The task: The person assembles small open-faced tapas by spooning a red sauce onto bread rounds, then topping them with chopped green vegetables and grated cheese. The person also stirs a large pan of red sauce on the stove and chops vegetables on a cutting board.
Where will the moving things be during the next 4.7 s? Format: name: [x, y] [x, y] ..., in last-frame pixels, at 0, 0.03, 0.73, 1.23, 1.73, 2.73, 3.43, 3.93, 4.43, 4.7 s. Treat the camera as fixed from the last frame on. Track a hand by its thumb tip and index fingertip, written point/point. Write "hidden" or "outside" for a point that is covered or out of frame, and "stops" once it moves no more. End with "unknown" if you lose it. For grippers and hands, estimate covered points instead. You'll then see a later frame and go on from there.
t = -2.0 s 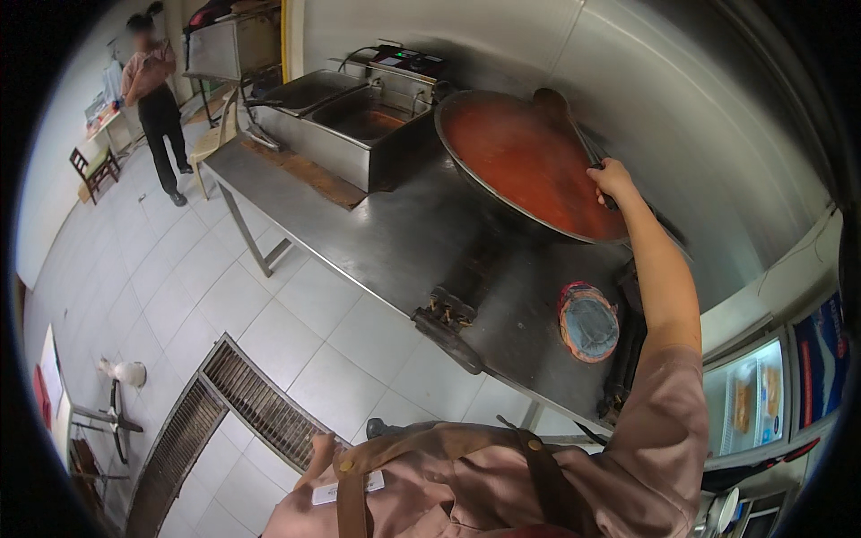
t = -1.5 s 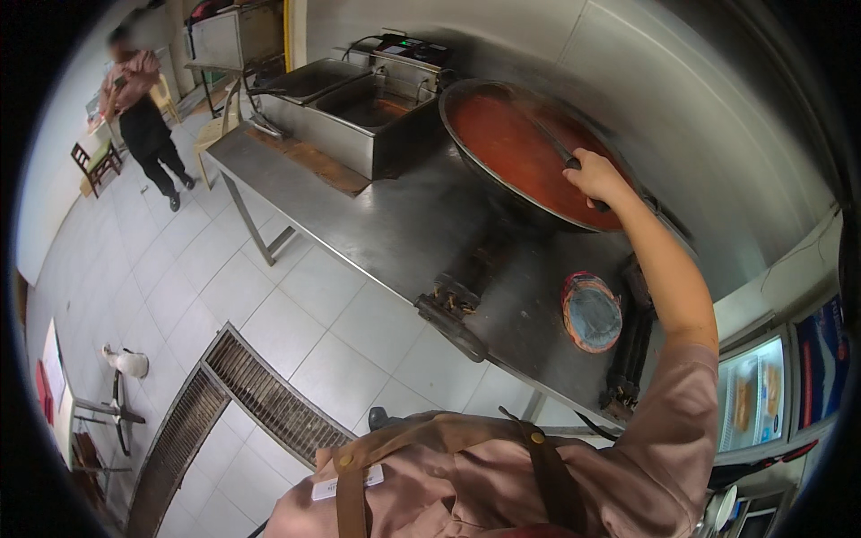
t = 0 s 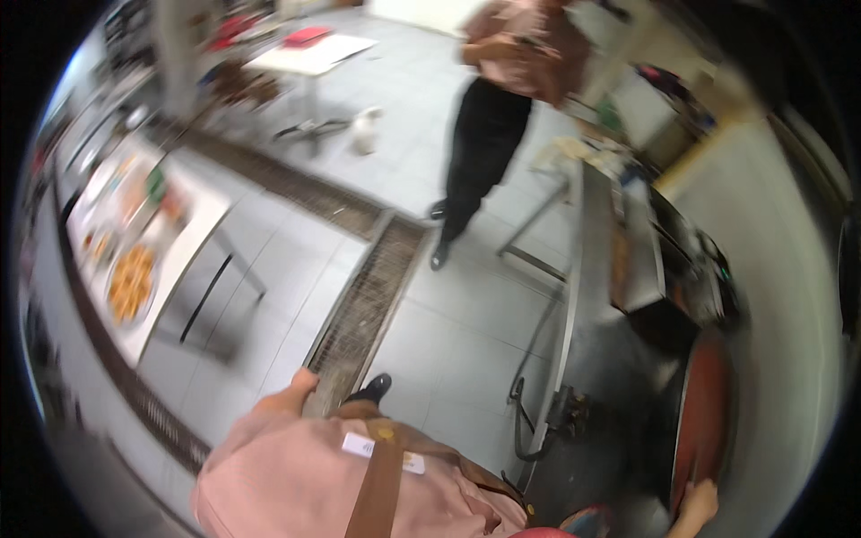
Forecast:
left hand: [319, 377]/[318, 382] [309, 388]/[309, 395] [238, 500]/[232, 492] [220, 514]/[218, 512] [198, 521]/[199, 522] unknown
right hand: [691, 487]/[705, 487] [696, 480]/[709, 480] [294, 337]/[299, 328] [130, 345]/[128, 335] [60, 391]/[58, 388] unknown

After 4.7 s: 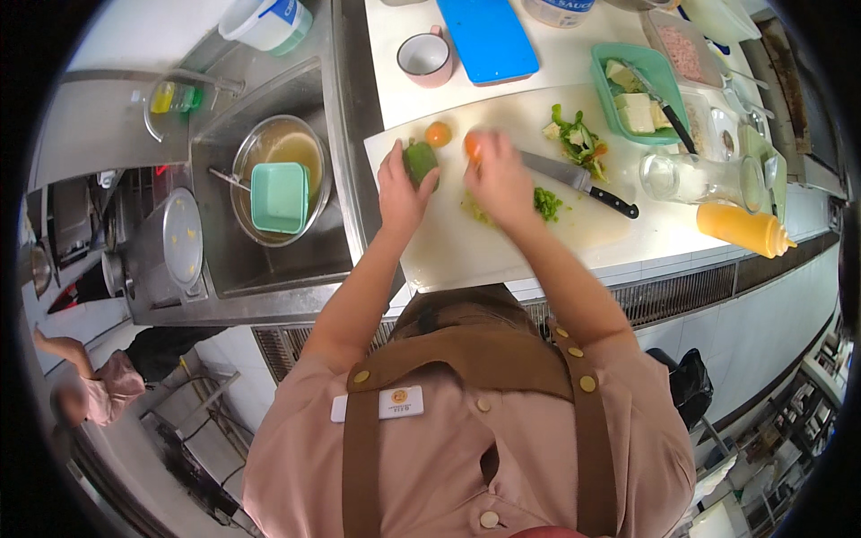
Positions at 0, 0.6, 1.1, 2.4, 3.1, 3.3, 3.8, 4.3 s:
green bell pepper: [420, 163] [441, 130] stops
small red tomato: [474, 144] [508, 99] stops
small orange tomato: [437, 134] [464, 109] stops
handful of chopped light green vegetables: [475, 207] [478, 194] [478, 184] [421, 217] [472, 295] [489, 321] [531, 387] hidden
left hand: [437, 174]/[398, 143] [452, 141]/[416, 110] [443, 198]/[426, 170] [418, 187]/[426, 191] [488, 175]/[503, 184] [515, 201]/[529, 215] [566, 349]/[564, 367] [447, 490]/[440, 496]
right hand: [476, 168]/[475, 143] [461, 217]/[469, 175] [470, 200]/[466, 186] [468, 204]/[469, 186] [455, 207]/[461, 198] [477, 231]/[483, 218] [537, 398]/[549, 392] [420, 492]/[431, 496]

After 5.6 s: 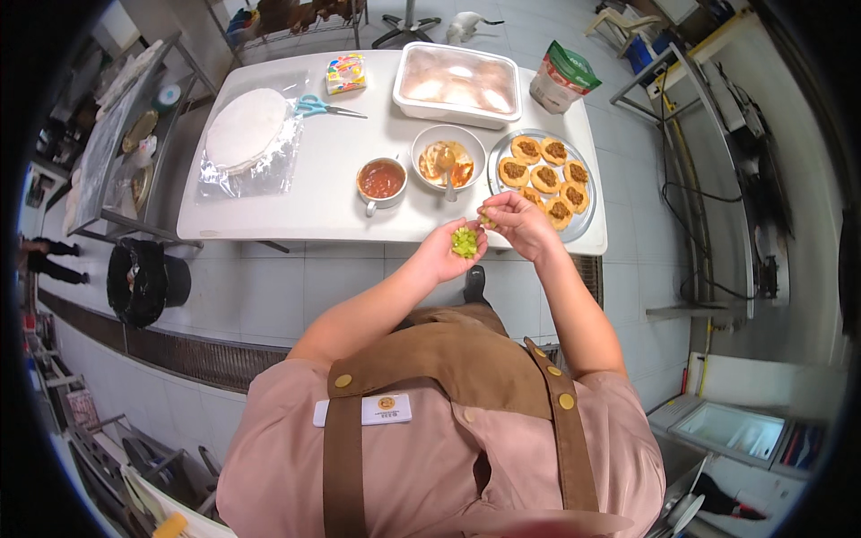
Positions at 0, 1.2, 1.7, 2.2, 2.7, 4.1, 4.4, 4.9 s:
handful of chopped light green vegetables: [464, 242] [490, 213] [505, 210] [505, 201] [503, 207] [494, 216] stops
left hand: [463, 219]/[476, 222] [479, 196]/[490, 196] [494, 191]/[506, 189] [495, 184]/[505, 187] [493, 191]/[503, 191] [483, 199]/[493, 199] stops
right hand: [490, 209]/[489, 202] [516, 167]/[509, 166] [515, 207]/[505, 194] [522, 150]/[521, 147] [528, 154]/[520, 150] [518, 137]/[511, 135] [529, 131]/[527, 130] [555, 151]/[552, 147]

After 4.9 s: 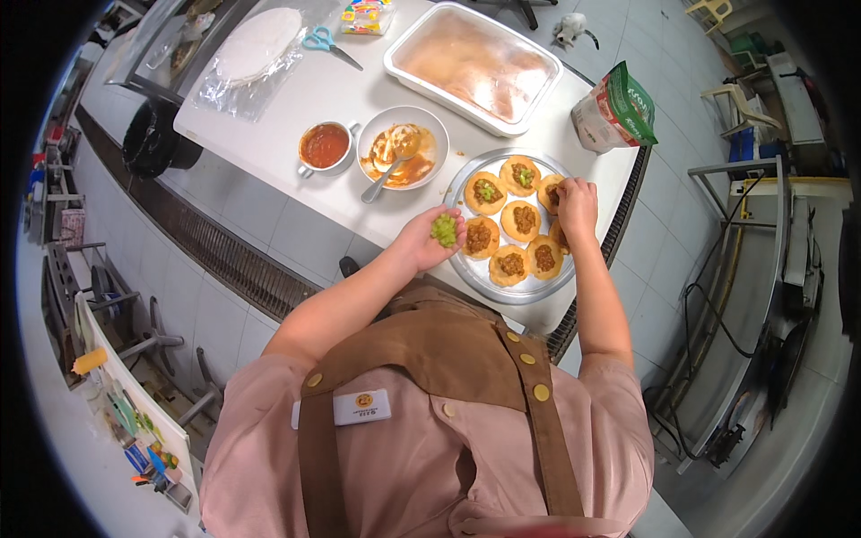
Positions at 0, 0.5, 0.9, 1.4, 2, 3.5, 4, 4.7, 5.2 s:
handful of chopped light green vegetables: [444, 230] [441, 229] [450, 229] [466, 229] [454, 229] [460, 240] [433, 236] [418, 238] [415, 239]
left hand: [442, 207]/[456, 212] [438, 206]/[451, 211] [453, 203]/[469, 206] [465, 204]/[479, 211] [454, 207]/[466, 212] [460, 217]/[473, 222] [430, 214]/[445, 217] [413, 216]/[429, 219] [408, 219]/[424, 221]
right hand: [562, 191]/[562, 185] [540, 191]/[544, 185] [455, 238]/[454, 215] [484, 221]/[485, 214] [568, 196]/[566, 188] [507, 226]/[508, 216] [529, 230]/[523, 216] [508, 216]/[512, 209] [523, 219]/[531, 210]

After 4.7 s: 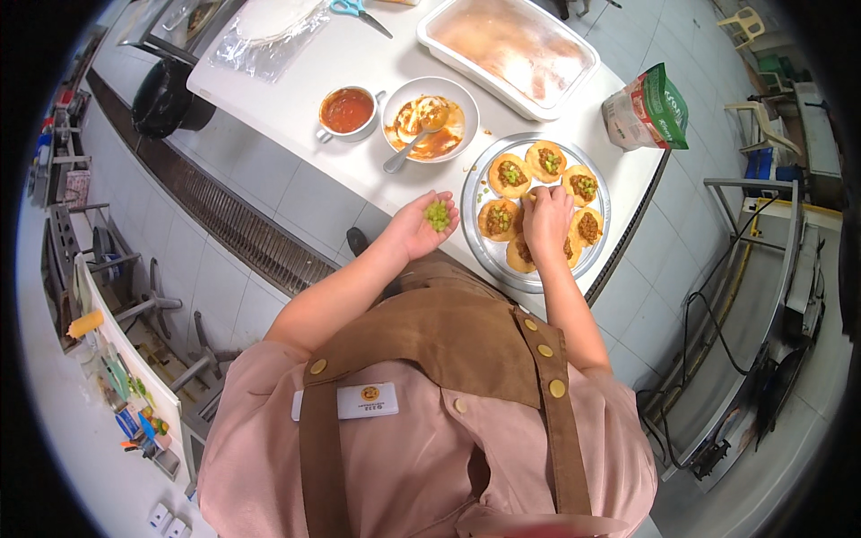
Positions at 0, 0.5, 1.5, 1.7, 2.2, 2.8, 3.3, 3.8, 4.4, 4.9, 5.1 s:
handful of chopped light green vegetables: [436, 214] [432, 215] [430, 219] [433, 220] [431, 221] [433, 220] [441, 217] [462, 221] [487, 226] stops
left hand: [432, 191]/[448, 196] [427, 194]/[443, 197] [426, 196]/[442, 199] [428, 197]/[443, 200] [425, 197]/[441, 201] [428, 196]/[443, 201] [437, 194]/[454, 198] [486, 195]/[507, 207] stops
right hand: [530, 201]/[535, 195] [545, 206]/[554, 198] [506, 217]/[505, 211] [512, 221]/[508, 215] [528, 196]/[531, 191] [487, 200]/[490, 193] [494, 216]/[497, 201] [486, 229]/[490, 211] [532, 255]/[532, 242] [531, 260]/[526, 245] [537, 255]/[534, 240]

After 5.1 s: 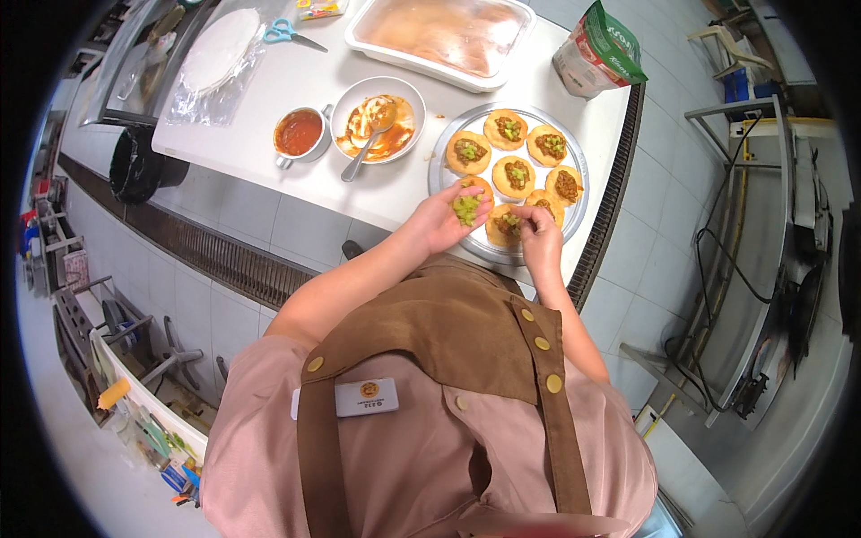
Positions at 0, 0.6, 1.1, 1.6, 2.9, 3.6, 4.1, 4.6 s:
handful of chopped light green vegetables: [465, 208] [477, 214] [461, 205] [443, 202] hidden [446, 207] [439, 206] [434, 205]
left hand: [457, 182]/[480, 190] [477, 185]/[493, 194] [455, 178]/[473, 185] [434, 177]/[457, 181] [461, 179]/[488, 188] [443, 182]/[459, 189] [434, 183]/[454, 187] [427, 183]/[446, 187]
right hand: [520, 225]/[513, 212] [487, 214]/[487, 199] [551, 216]/[547, 205] [553, 231]/[553, 226] [473, 211]/[472, 201] [578, 185]/[574, 175] [528, 193]/[528, 172] [514, 194]/[505, 170]

